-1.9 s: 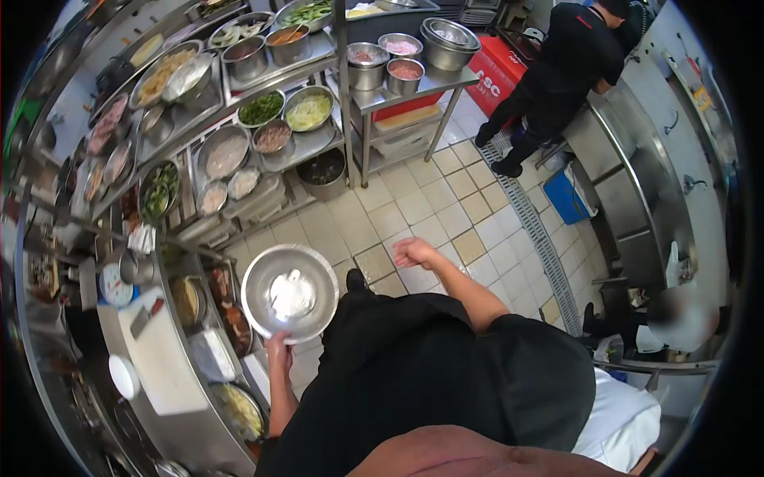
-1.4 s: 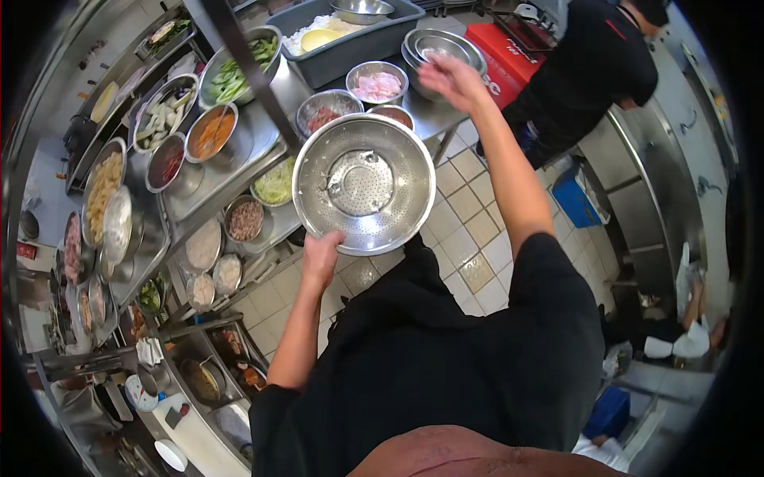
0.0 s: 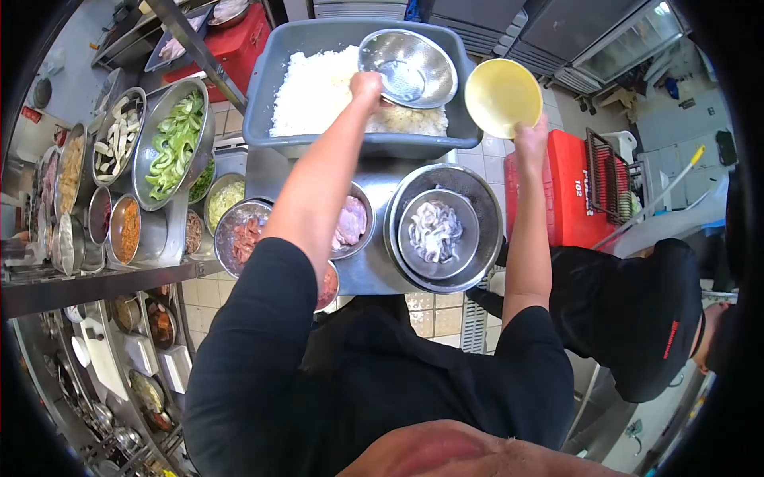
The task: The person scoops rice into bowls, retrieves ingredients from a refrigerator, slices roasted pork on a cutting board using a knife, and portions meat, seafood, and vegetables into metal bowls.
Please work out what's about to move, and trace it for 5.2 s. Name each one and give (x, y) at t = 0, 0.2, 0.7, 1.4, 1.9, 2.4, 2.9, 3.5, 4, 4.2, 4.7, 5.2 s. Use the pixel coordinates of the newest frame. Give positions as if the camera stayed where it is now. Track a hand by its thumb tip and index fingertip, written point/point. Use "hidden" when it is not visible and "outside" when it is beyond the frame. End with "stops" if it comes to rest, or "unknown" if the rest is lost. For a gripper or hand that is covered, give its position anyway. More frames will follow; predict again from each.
perforated steel colander: (407, 68) (351, 51) (299, 59) (311, 66) (320, 57) (323, 81) (308, 90) (310, 95) (296, 130) (281, 212) (200, 387) (161, 424)
yellow plastic bowl: (503, 98) (469, 83) (405, 76) (381, 92) (388, 83) (339, 63) (402, 110) (390, 59) (413, 104) (413, 104) (413, 104) hidden
shiny steel mixing bowl: (408, 72) (353, 55) (300, 62) (310, 69) (317, 62) (290, 48) (290, 48) (290, 48) (290, 48) (290, 48) (290, 48) hidden
left hand: (377, 77)/(378, 77) (323, 82)/(324, 78) (279, 79)/(260, 61) (285, 77)/(275, 51) (291, 43)/(306, 21) (292, 88)/(292, 73) (278, 123)/(270, 107) (279, 121)/(270, 100) (263, 169)/(253, 145) (258, 248)/(245, 218) (199, 400)/(184, 382) (174, 438)/(163, 433)
right hand: (519, 120)/(524, 100) (491, 98)/(493, 79) (429, 75)/(420, 57) (402, 102)/(380, 92) (407, 97)/(414, 93) (372, 76)/(362, 50) (428, 104)/(419, 88) (421, 68)/(409, 58) (391, 91)/(405, 64) (284, 236)/(278, 221) (111, 318)/(115, 296) (118, 234)/(123, 204)

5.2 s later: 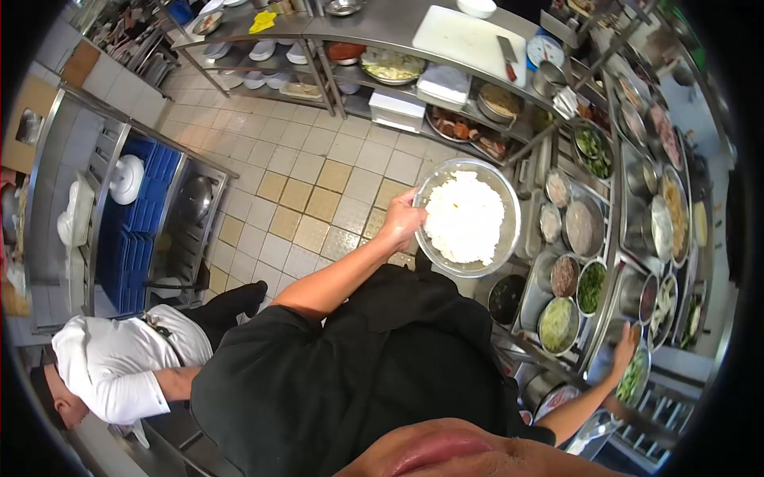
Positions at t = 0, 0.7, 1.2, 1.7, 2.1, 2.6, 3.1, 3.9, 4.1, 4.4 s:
perforated steel colander: (467, 217) (392, 109) (289, 72) (223, 61) (183, 57) (178, 42) (183, 39) (175, 32) (178, 39) (188, 34)
footed steel colander: hidden hidden hidden (206, 22) (206, 22) (207, 21) (194, 14) (172, 18) (171, 27) (178, 19)
handful of diced carrots: hidden (530, 122) (291, 68) (224, 58) (184, 54) (179, 39) (183, 35) hidden hidden hidden
left hand: (429, 211)/(438, 187) (355, 120)/(358, 102) (262, 88)/(265, 80) (205, 78)/(204, 73) (172, 71)/(170, 70) (169, 53)/(169, 51) (173, 45)/(177, 46) (170, 32)/(174, 30) (172, 38)/(176, 36) (181, 39)/(184, 39)
right hand: (628, 324)/(634, 324) (551, 105)/(543, 113) (288, 1)/(285, 7) (255, 27)/(259, 21) (217, 23)/(218, 29) (212, 27)/(213, 29) (196, 21)/(200, 20) (184, 18)/(183, 7) (184, 27)/(181, 16) (189, 21)/(185, 11)

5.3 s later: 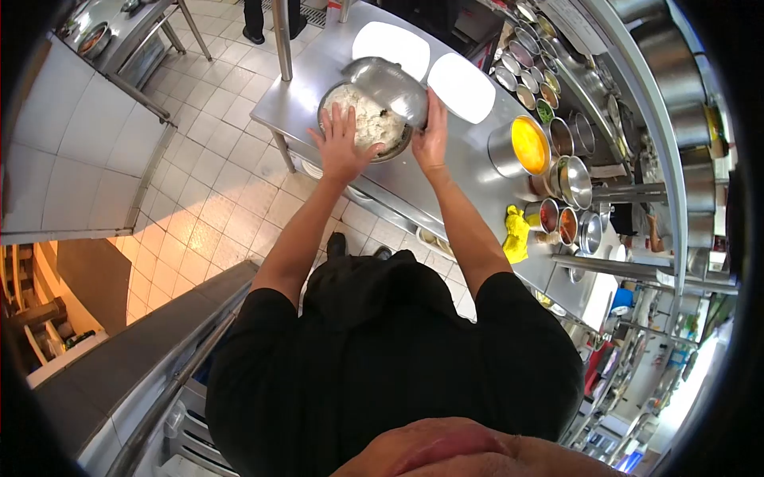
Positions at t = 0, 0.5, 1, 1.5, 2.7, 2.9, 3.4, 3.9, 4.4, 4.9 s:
footed steel colander: (389, 89) (398, 98) (492, 265) (506, 353) (518, 472) (518, 475) outside stops
small steel bowl: hidden hidden hidden hidden hidden hidden (604, 257) (602, 235) (587, 311) (569, 362)
left hand: (379, 147)/(353, 111) (382, 142)/(360, 106) (472, 209)/(478, 208) (434, 280)/(429, 275) (510, 367)/(505, 362) (517, 369)/(512, 364) (595, 273)/(595, 260) (596, 243)/(594, 236) (590, 330)/(586, 328) (566, 367)/(564, 369)
right hand: (422, 125)/(430, 90) (438, 139)/(449, 102) (503, 309)/(503, 300) (507, 384)/(506, 380) outside/(532, 472) (567, 475)/(568, 470) (512, 415)/(510, 412) (551, 415)/(551, 414) (589, 444)/(587, 446) (579, 440)/(575, 449)

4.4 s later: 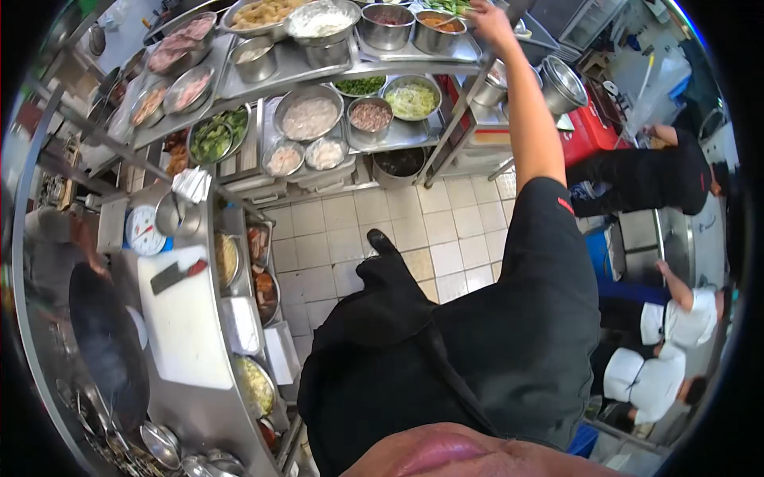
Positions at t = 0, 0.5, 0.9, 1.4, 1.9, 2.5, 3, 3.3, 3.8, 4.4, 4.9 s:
small steel bowl: (226, 424) (294, 333) (309, 210) (376, 3) outside outside outside outside (130, 191) (108, 228) (107, 227)
handful of sliced green peppers: hidden hidden hidden outside outside outside (405, 4) outside (135, 194) (110, 227) (109, 226)
handful of sliced green peppers: hidden hidden hidden hidden hidden (451, 20) outside outside (130, 189) (106, 225) (105, 223)
left hand: (252, 468)/(257, 472) (307, 344)/(312, 352) (305, 236)/(306, 247) (339, 1)/outside outside outside outside outside (135, 216)/(130, 225) (109, 245)/(114, 252) (108, 243)/(117, 250)
right hand: (464, 1)/outside (445, 5)/outside (446, 8)/outside outside outside (448, 20)/(452, 16) outside outside (457, 22)/(455, 23) (455, 20)/(458, 21) (464, 4)/(461, 6)

